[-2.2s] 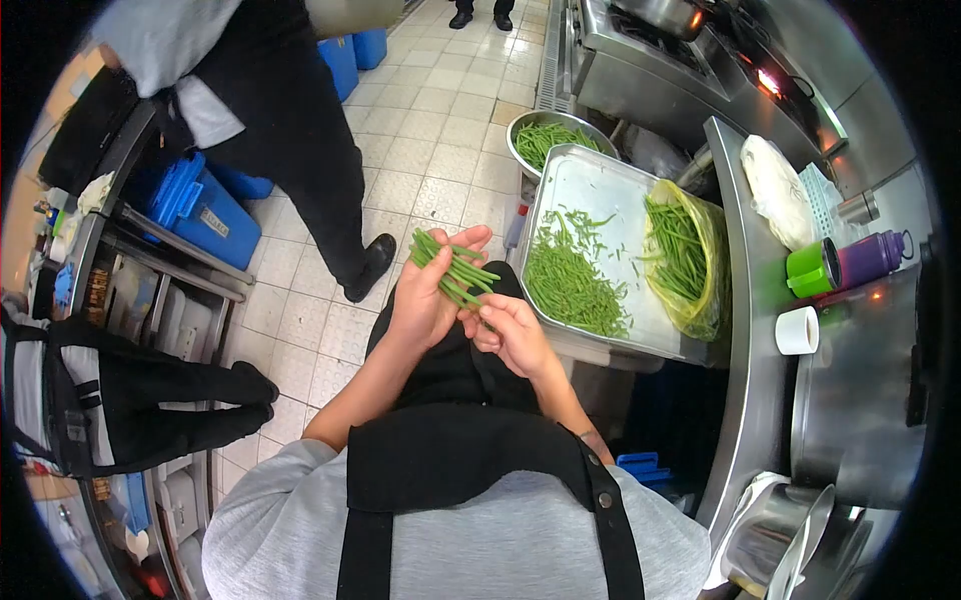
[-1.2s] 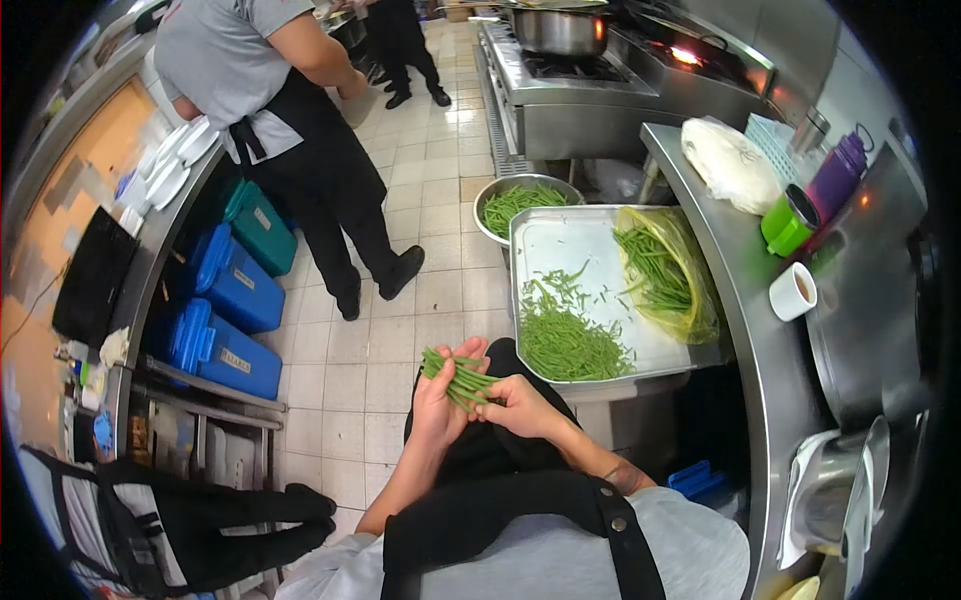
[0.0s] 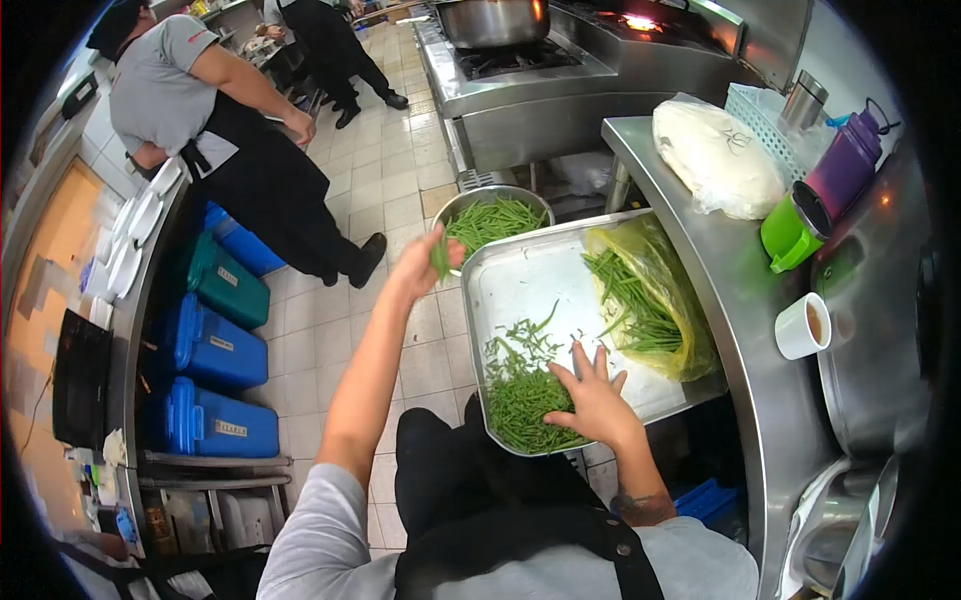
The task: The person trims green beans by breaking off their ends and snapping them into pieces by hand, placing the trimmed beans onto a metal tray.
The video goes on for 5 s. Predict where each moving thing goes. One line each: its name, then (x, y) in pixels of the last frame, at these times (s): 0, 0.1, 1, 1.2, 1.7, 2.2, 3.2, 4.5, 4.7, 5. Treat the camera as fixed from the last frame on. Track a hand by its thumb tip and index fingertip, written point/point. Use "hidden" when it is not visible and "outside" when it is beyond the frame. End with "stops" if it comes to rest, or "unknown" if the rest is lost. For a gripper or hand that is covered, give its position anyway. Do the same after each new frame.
bunch of green beans: (441, 255) (460, 231) hidden hidden hidden hidden hidden hidden hidden hidden
bunch of green beans: hidden hidden hidden hidden hidden hidden (612, 274) (644, 283) (651, 284) (553, 361)
left hand: (436, 226)/(447, 232) (444, 205)/(464, 224) (449, 416)/(446, 413) (447, 422)/(445, 419) (448, 435)/(449, 431) (464, 449)/(465, 443) (461, 425)/(455, 426) (461, 430)/(458, 429) (437, 419)/(438, 417) (455, 418)/(459, 398)

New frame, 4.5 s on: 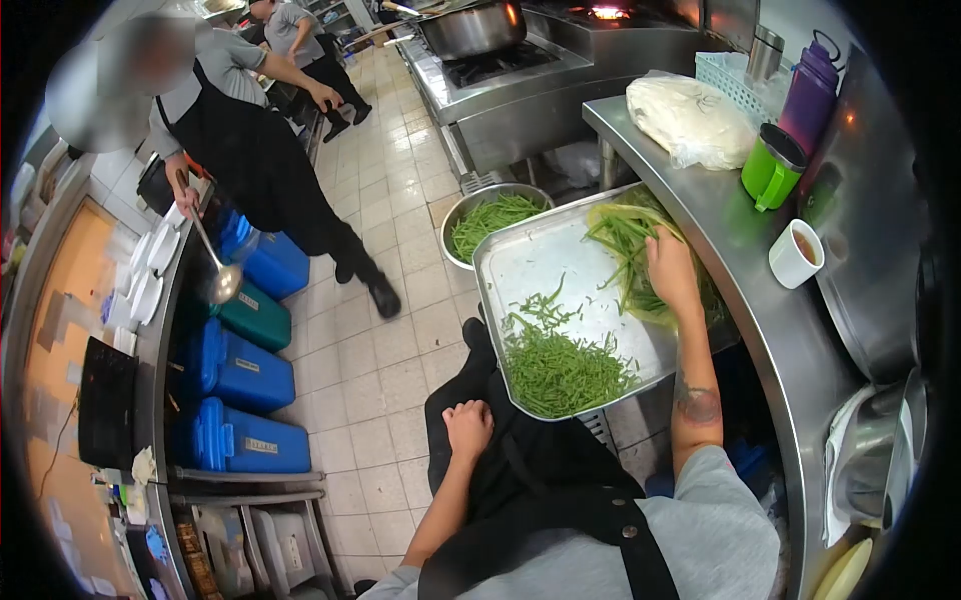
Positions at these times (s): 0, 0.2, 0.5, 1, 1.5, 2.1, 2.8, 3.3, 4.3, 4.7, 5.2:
bunch of green beans: (638, 240) (642, 237) (560, 313) (485, 400) (432, 403) (459, 404) (491, 435) (487, 446) (509, 484) (516, 474) (515, 477)
left hand: (487, 412)/(483, 411) (462, 401)/(464, 399) (475, 376)/(478, 360) (474, 379)/(497, 378) (408, 373)/(429, 375) (464, 389)/(490, 394) (494, 424)/(506, 417) (495, 445)/(510, 455) (530, 489)/(543, 478) stops
right hand: (651, 237)/(656, 234) (657, 242)/(661, 236) (570, 327)/(559, 321) (509, 425)/(507, 409) (543, 394)/(546, 400) (497, 425)/(483, 399) (496, 419)/(486, 404) (501, 445)/(472, 400) (522, 481)/(475, 464) (522, 471)/(475, 437) (521, 451)/(483, 415)

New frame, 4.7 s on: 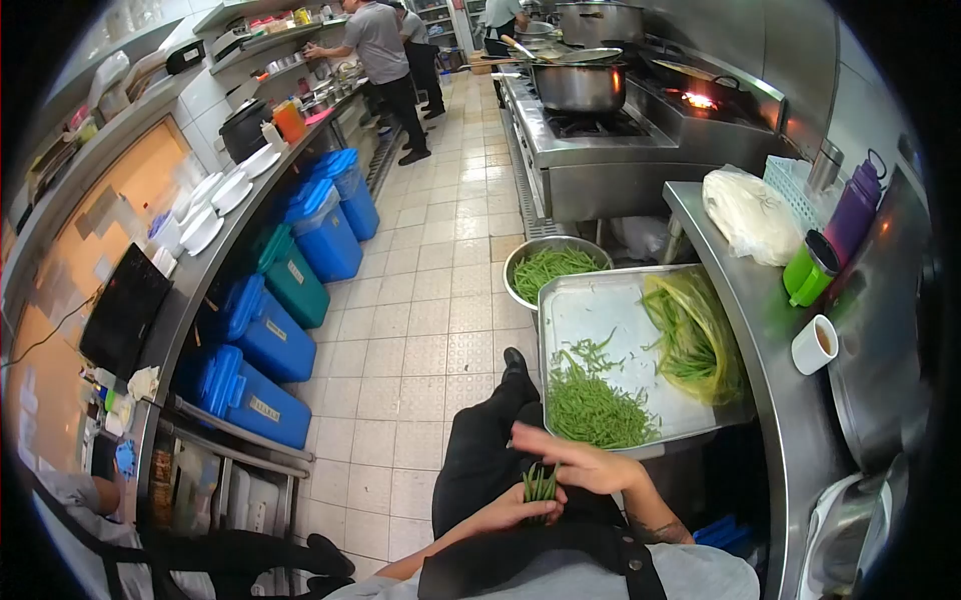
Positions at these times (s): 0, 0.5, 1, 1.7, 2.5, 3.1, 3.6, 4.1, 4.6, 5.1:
bunch of green beans: (539, 487) (538, 490) (522, 456) (515, 447) (511, 446) (507, 448) (522, 455) (531, 464) (520, 450) (519, 451)
left hand: (555, 506)/(562, 501) (554, 499)/(564, 500) (532, 451)/(536, 454) (528, 450)/(529, 456) (526, 451)/(531, 460) (523, 451)/(527, 461) (541, 453)/(550, 462) (539, 473)/(539, 473) (534, 452)/(530, 450) (531, 457)/(526, 453)
right hand: (555, 479)/(520, 440) (556, 462)/(533, 423) (562, 447)/(559, 442) (550, 467)/(554, 460) (560, 444)/(562, 438) (561, 441)/(564, 437) (578, 410)/(569, 414) (548, 471)/(548, 463) (543, 443)/(540, 441) (604, 399)/(607, 389)

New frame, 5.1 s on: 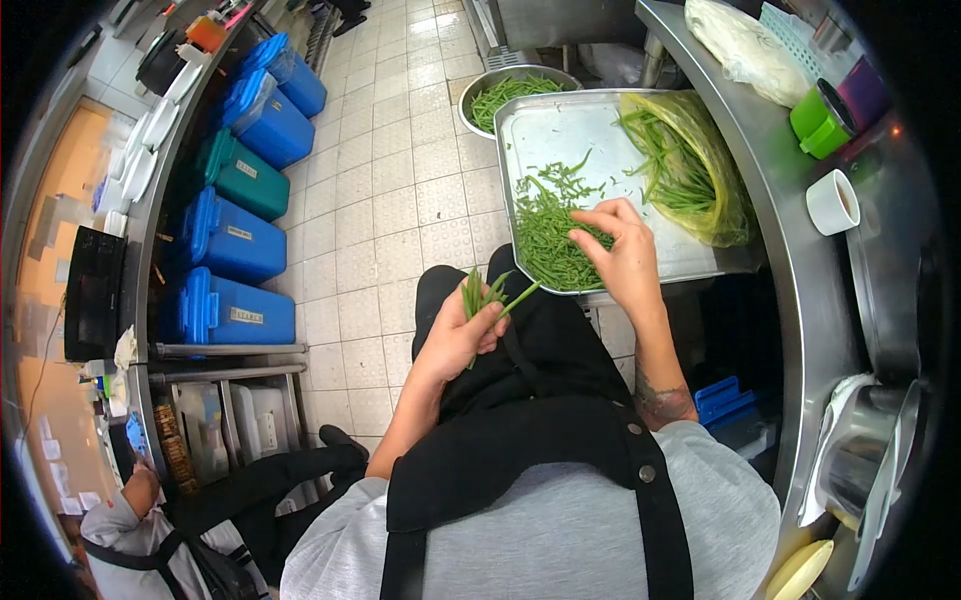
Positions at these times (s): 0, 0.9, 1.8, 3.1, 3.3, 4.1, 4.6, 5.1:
bunch of green beans: (483, 300) (503, 310) (498, 321) (493, 324) (484, 319) (504, 326) (512, 339) (503, 334)
left hand: (499, 305)/(492, 302) (517, 315)/(508, 315) (509, 317)/(506, 330) (503, 315)/(512, 338) (489, 301)/(512, 325) (514, 316)/(524, 341) (520, 334)/(521, 355) (503, 335)/(498, 337)
right hand: (582, 229)/(583, 216) (529, 287)/(523, 295) (543, 320)/(541, 319) (521, 317)/(517, 307) (512, 299)/(512, 297) (529, 295)/(525, 291) (511, 320)/(508, 315) (511, 328)/(514, 323)

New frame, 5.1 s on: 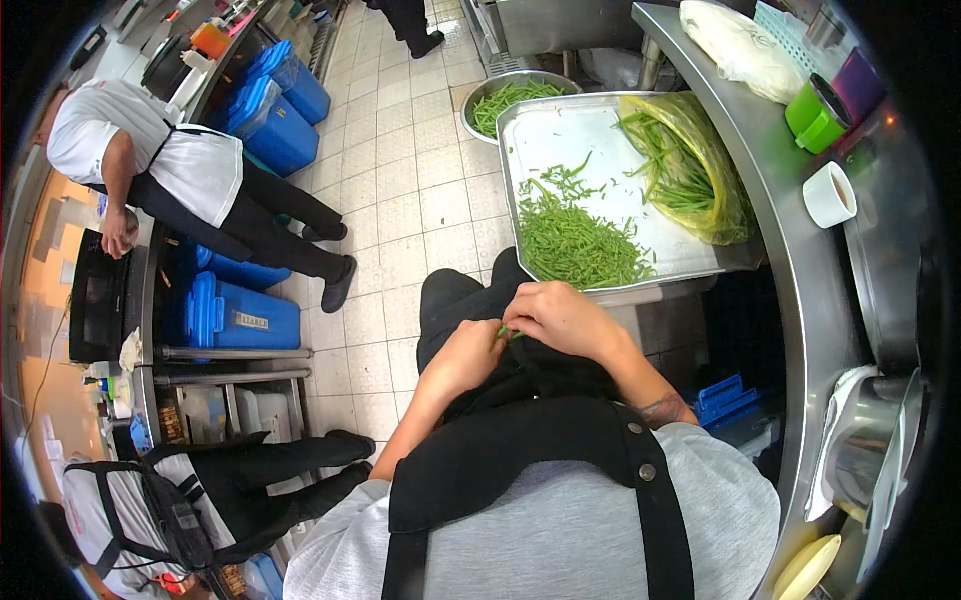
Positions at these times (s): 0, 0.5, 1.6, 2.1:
bunch of green beans: (506, 333) (521, 361) (454, 307) (455, 305)
left hand: (507, 334)/(502, 337) (523, 367)/(513, 373) (456, 287)/(455, 283) (467, 290)/(463, 286)
right hand: (514, 326)/(517, 322) (526, 346)/(524, 349) (502, 307)/(493, 306) (495, 316)/(486, 286)

